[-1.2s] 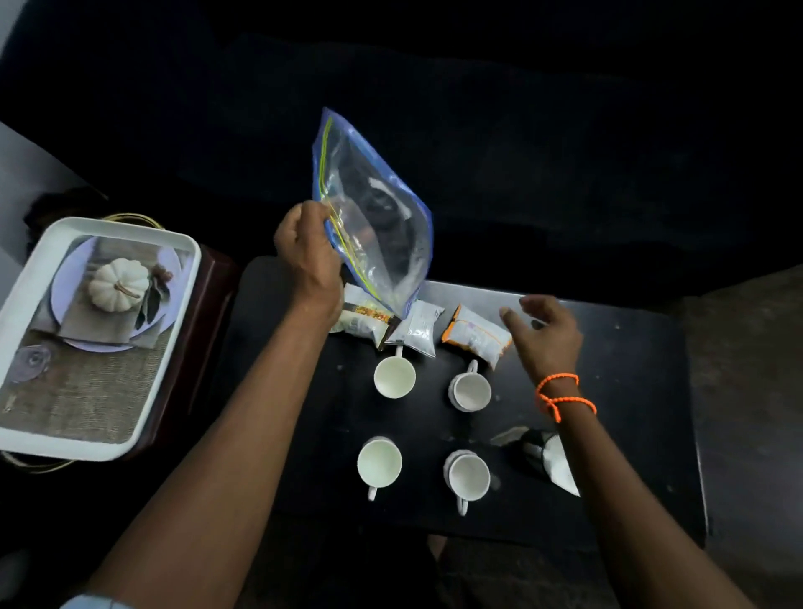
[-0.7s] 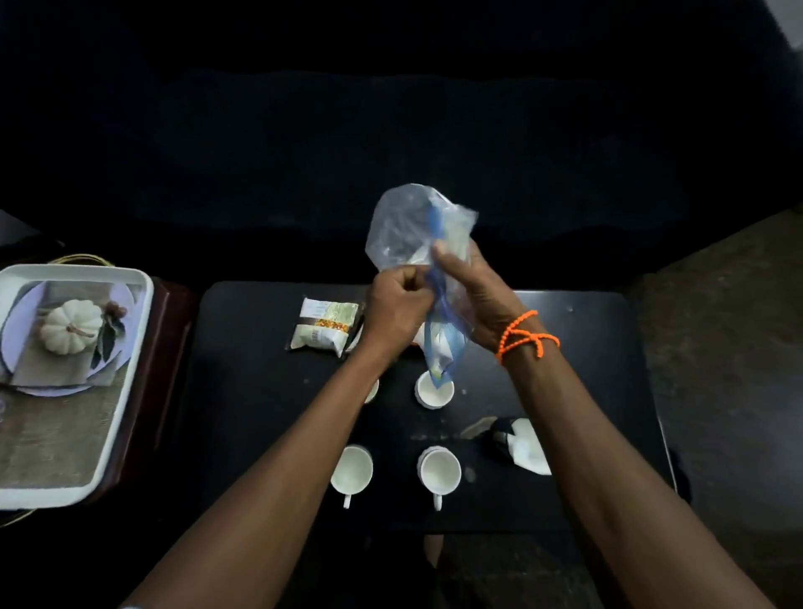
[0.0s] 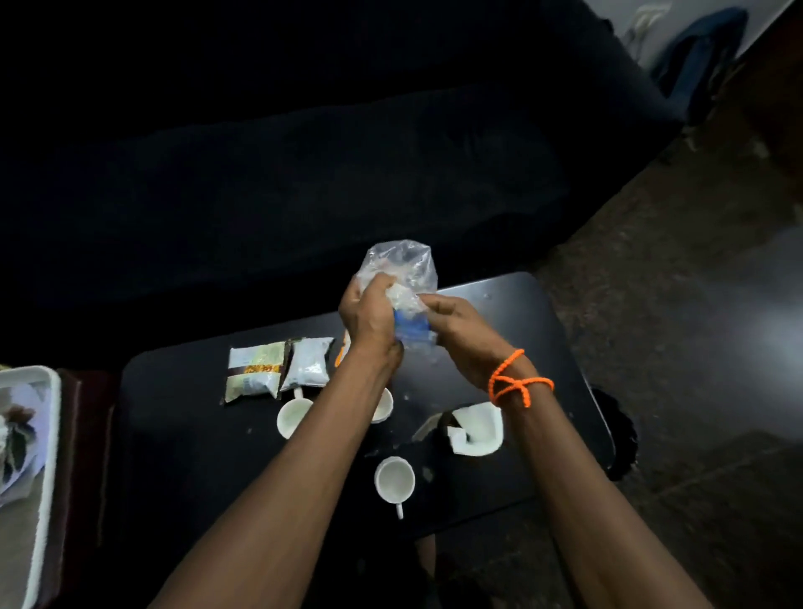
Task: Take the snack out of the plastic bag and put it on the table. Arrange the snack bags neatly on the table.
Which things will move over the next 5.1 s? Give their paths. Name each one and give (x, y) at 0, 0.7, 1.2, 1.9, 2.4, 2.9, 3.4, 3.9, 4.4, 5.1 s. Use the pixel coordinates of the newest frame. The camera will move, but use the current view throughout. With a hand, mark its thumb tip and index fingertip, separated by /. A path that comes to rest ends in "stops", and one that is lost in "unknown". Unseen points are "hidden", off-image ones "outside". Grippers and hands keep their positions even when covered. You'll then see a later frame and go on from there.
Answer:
clear zip bag with blue edge: (403, 289) (726, 381) (755, 398) hidden hidden hidden hidden hidden hidden hidden
orange snack packet: (343, 349) (343, 349) (343, 349) (343, 349) (343, 349) (355, 346) (399, 335) stops
left hand: (393, 280)/(392, 272) (615, 332)/(619, 337) (739, 378)/(729, 395) (589, 320)/(573, 339) (339, 297)/(344, 302) (332, 350)/(317, 331) (375, 343)/(366, 320) (392, 325)/(391, 311) (386, 339)/(383, 317) (300, 324)/(310, 311)
right hand: (410, 322)/(397, 314) (719, 394)/(735, 378) (726, 412)/(764, 388) (604, 385)/(617, 346) (375, 356)/(372, 338) (345, 361)/(355, 332) (417, 310)/(419, 303) (411, 330)/(416, 329) (400, 338)/(396, 311) (317, 339)/(336, 338)

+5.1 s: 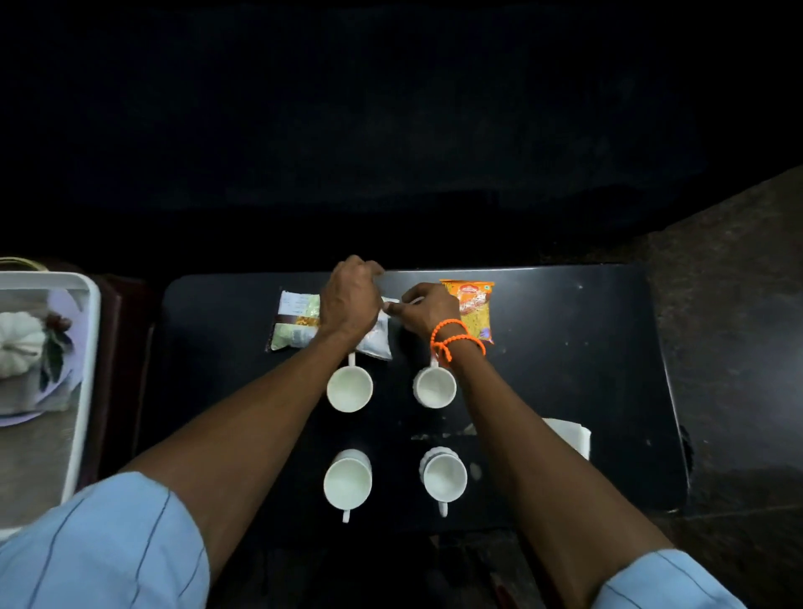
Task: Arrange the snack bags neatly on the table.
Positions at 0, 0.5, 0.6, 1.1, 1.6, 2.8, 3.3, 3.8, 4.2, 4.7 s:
green and white snack packet: (375, 329) (380, 320) (388, 311) (398, 301) (394, 312) stops
brown and pale green snack mixture packet: (297, 320) (297, 320) (297, 320) (297, 320) (297, 320) (310, 300) (320, 307) (334, 314) (327, 317) (322, 316)
left hand: (366, 282)/(379, 268) (379, 281)/(374, 296) (380, 261)/(381, 291) (392, 290)/(379, 295) (375, 304)/(385, 276) (292, 272)/(307, 287) (293, 261)/(322, 287) (328, 328)/(316, 287) (321, 335)/(307, 291) (310, 333)/(297, 289)
right hand: (384, 304)/(404, 306) (373, 310)/(406, 286) (377, 302)/(403, 276) (417, 285)/(416, 276) (396, 322)/(390, 287) (293, 269)/(301, 290) (311, 306)/(306, 288) (341, 310)/(340, 287) (334, 322)/(327, 293) (331, 327)/(324, 291)

